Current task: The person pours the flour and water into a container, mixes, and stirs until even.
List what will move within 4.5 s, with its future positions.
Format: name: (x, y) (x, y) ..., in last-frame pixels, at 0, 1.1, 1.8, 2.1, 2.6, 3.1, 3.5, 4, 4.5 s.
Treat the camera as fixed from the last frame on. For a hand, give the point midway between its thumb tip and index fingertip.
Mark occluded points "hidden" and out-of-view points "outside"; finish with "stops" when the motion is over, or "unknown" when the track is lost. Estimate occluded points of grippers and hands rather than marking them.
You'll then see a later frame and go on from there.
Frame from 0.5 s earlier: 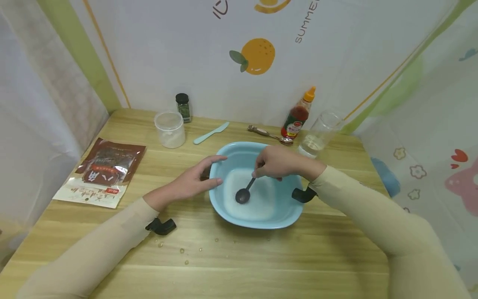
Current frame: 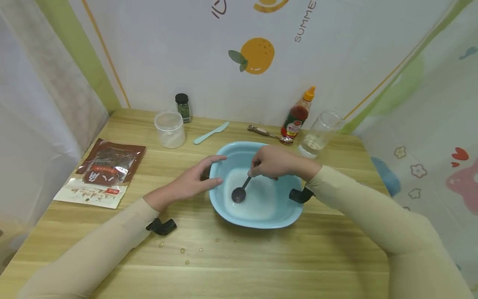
small dark metal spoon: (246, 183) (250, 162) (254, 180) (260, 169) (274, 160) (296, 160) (317, 158) (319, 170) (315, 176)
right hand: (251, 175) (254, 161) (261, 172) (264, 168) (280, 164) (306, 163) (327, 162) (325, 171) (321, 182)

